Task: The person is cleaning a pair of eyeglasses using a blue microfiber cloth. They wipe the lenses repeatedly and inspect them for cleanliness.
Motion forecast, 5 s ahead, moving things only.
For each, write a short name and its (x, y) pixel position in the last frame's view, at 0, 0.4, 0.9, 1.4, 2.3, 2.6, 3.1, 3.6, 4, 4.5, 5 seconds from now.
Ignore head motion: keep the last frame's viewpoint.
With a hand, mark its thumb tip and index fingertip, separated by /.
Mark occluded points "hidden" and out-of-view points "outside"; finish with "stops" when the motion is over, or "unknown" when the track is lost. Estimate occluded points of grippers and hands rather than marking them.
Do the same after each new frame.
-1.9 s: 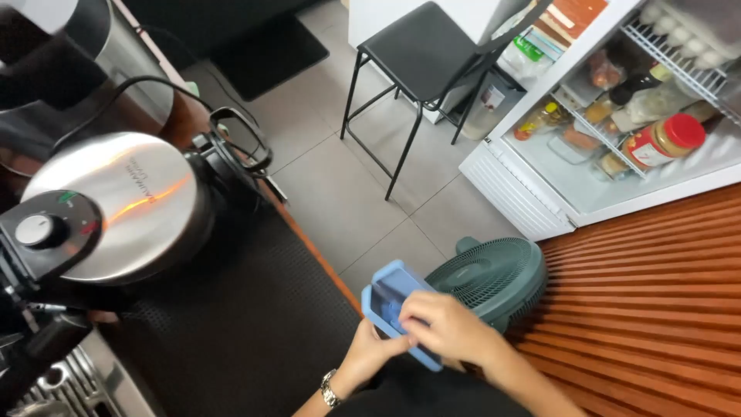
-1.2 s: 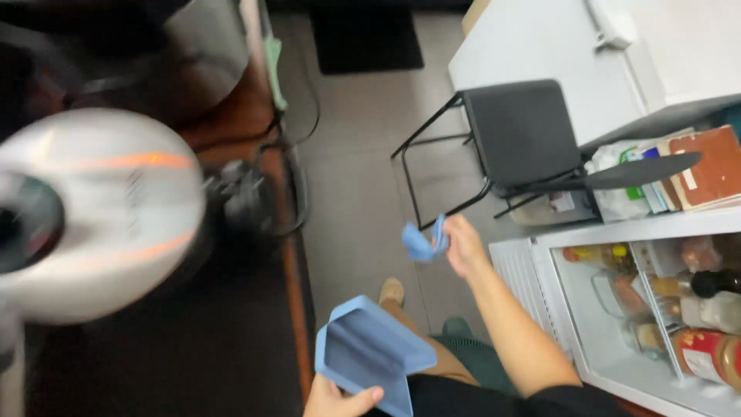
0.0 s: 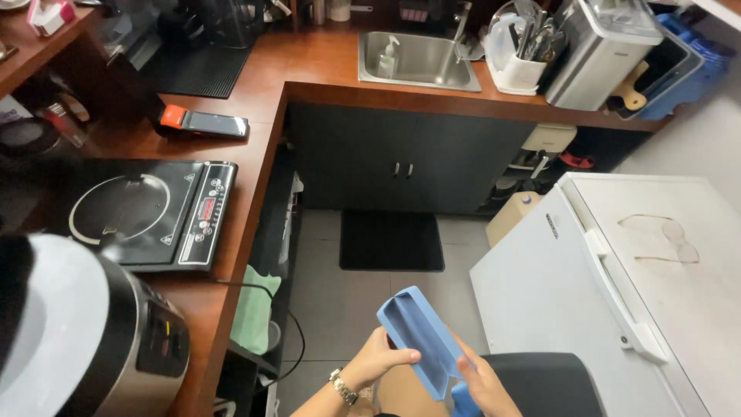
blue glasses case: (423, 341) (442, 295) outside outside outside outside outside outside outside outside hidden
blue microfiber cloth: (464, 401) (467, 355) outside (736, 320) (662, 246) (682, 276) (665, 251) (648, 234) (629, 251) (591, 246) (547, 169)
thin metal-framed eyeglasses: (671, 240) (671, 240) (671, 240) (671, 240) (671, 240) (671, 240) (671, 240) (671, 240) (639, 233) (600, 227) (572, 162)
left hand: (422, 354)/(419, 344) (440, 300)/(436, 289) (491, 287)/(494, 284) (646, 275)/(641, 272) (672, 233)/(674, 239) (679, 250)/(672, 259) (654, 231)/(646, 235) (650, 207)/(654, 209) (629, 232)/(635, 239) (582, 235)/(579, 233) (548, 169)/(548, 190)
right hand: (459, 356)/(445, 329) (453, 320)/(456, 291) outside outside (652, 263)/(661, 255) (695, 301)/(699, 304) (691, 259)/(704, 254) (646, 249)/(660, 250) (641, 258)/(642, 259) (604, 249)/(603, 248) (546, 175)/(537, 175)

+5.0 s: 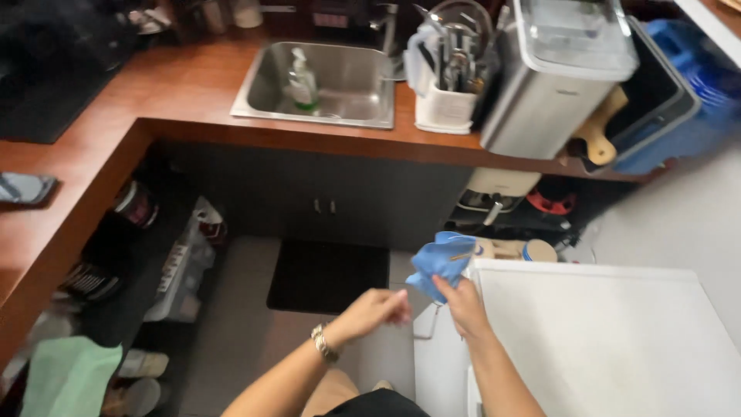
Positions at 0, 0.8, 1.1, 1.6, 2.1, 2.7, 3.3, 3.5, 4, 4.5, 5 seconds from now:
blue microfiber cloth: (441, 264) (276, 299) (287, 294) (299, 294) (273, 293) (260, 313) (277, 289) (266, 293) (281, 274) (268, 280) (250, 294)
thin metal-framed eyeglasses: (441, 284) (235, 324) (237, 332) (259, 305) (250, 294) (223, 304) (185, 323) (170, 330) (169, 322) (157, 319) (175, 303)
left hand: (405, 292)/(408, 318) (293, 332)/(293, 353) (275, 335)/(277, 345) (279, 326)/(274, 345) (278, 322)/(277, 340) (281, 329)/(278, 343) (275, 333)/(270, 348) (261, 331)/(254, 349) (252, 332)/(249, 343) (252, 337)/(256, 346) (243, 330)/(247, 348)
right hand: (434, 276)/(429, 270) (273, 325)/(279, 327) (269, 324)/(276, 312) (280, 304)/(297, 282) (258, 312)/(260, 312) (257, 318)/(267, 333) (267, 306)/(281, 309) (258, 303)/(268, 312) (274, 284)/(279, 284) (259, 290)/(262, 282) (251, 309)/(249, 311)

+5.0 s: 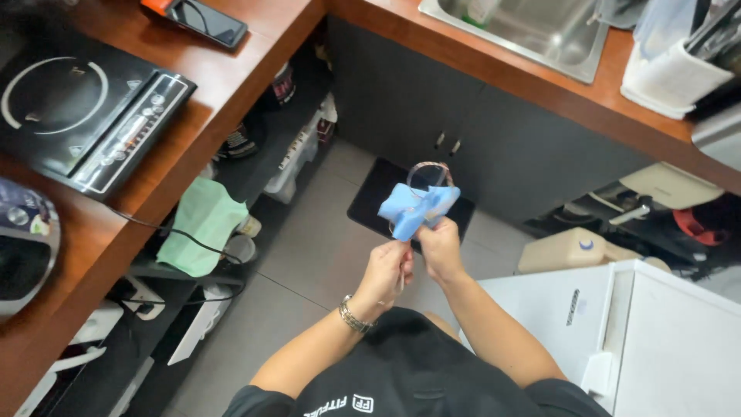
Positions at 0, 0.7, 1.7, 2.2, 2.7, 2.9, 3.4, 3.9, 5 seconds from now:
blue microfiber cloth: (416, 208) (395, 233) (401, 265) (408, 261) (423, 252) (427, 252) (421, 256) (407, 264) (406, 265)
thin metal-framed eyeglasses: (419, 199) (393, 215) (404, 238) (406, 245) (404, 248) (403, 248) (412, 243) (399, 250) (400, 245)
left hand: (408, 240)/(410, 258) (412, 256)/(417, 268) (411, 240)/(412, 235) (414, 246)/(415, 244) (418, 248)/(418, 247) (419, 248)/(417, 249) (406, 249)/(418, 240) (404, 277)/(418, 254) (404, 254)/(413, 258)
right hand: (411, 223)/(411, 224) (392, 242)/(390, 250) (395, 276)/(394, 271) (400, 282)/(395, 266) (407, 266)/(406, 249) (413, 264)/(407, 242) (415, 268)/(408, 251) (399, 272)/(392, 265) (405, 256)/(392, 258)

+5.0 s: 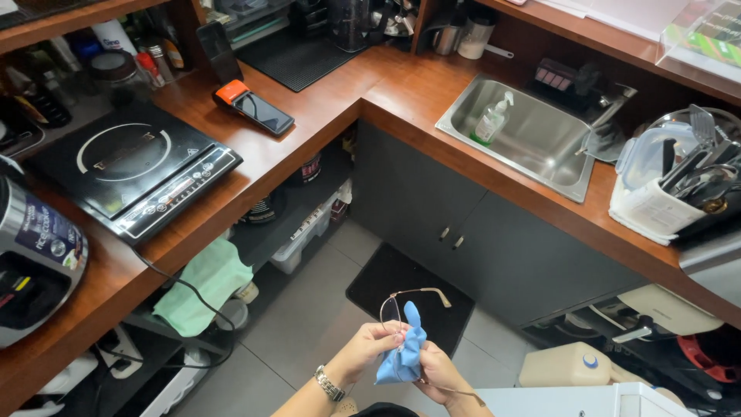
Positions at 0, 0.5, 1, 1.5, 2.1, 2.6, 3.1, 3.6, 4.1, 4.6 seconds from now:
blue microfiber cloth: (404, 350) (400, 361) (405, 368) (418, 327) (453, 315) (436, 328) (420, 296) (425, 302) (423, 300) (420, 308)
thin metal-framed eyeglasses: (401, 327) (400, 332) (396, 329) (394, 307) (373, 278) (368, 275) (400, 306) (407, 309) (406, 311) (404, 294)
left hand: (405, 335)/(413, 341) (404, 335)/(409, 341) (403, 330)/(410, 333) (400, 314)/(410, 318) (378, 274)/(389, 278) (369, 266)/(381, 266) (394, 298)/(404, 294) (395, 303)/(407, 298) (394, 310)/(406, 304) (384, 303)/(397, 294)
right hand: (404, 340)/(391, 341) (402, 352)/(391, 356) (401, 369)/(398, 379) (419, 323)/(412, 317) (453, 332)/(457, 308) (444, 311)/(436, 302) (420, 286)/(407, 283) (418, 288)/(409, 287) (418, 285)/(406, 281) (419, 289)/(403, 282)

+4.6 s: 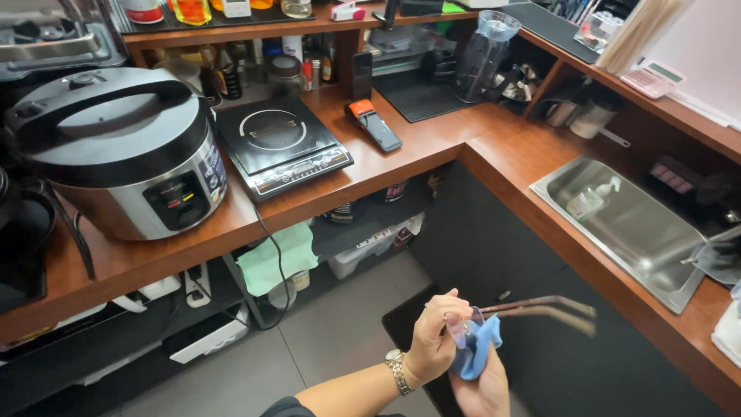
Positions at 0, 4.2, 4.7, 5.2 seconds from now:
thin metal-framed eyeglasses: (469, 322) (474, 373) (475, 376) (472, 379)
left hand: (457, 317)/(470, 315) (462, 388)/(474, 381) (463, 391)/(453, 391) (466, 395)/(471, 392)

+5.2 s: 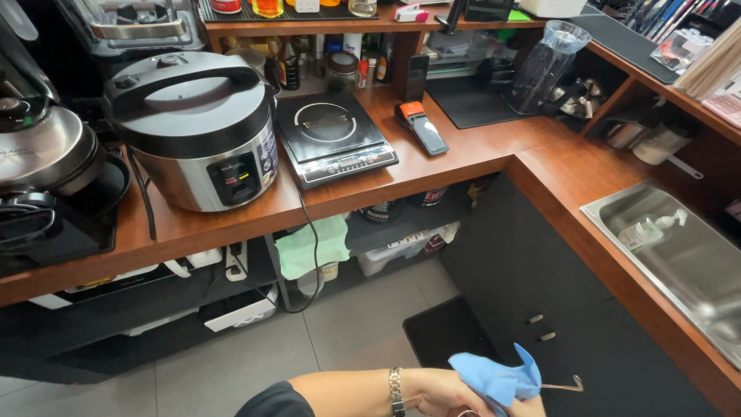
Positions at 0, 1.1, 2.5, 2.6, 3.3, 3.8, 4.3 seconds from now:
blue microfiber cloth: (499, 378) (500, 372) (482, 362) (488, 361) (482, 377) (508, 366) (557, 373)
thin metal-framed eyeglasses: (499, 402) (485, 379) (472, 399) (475, 399) (478, 402) (487, 400) (488, 356)
left hand: outside/(497, 415) (488, 386)/(494, 395) (484, 405)/(486, 415) (485, 403)/(486, 414) (485, 410)/(490, 411) (497, 408)/outside (500, 359)/(506, 365)
right hand: (484, 387)/(517, 346) (493, 370)/(491, 357) (476, 369)/(484, 353) (492, 364)/(507, 343) (476, 389)/(481, 388) (486, 361)/(511, 339) (543, 372)/(550, 383)

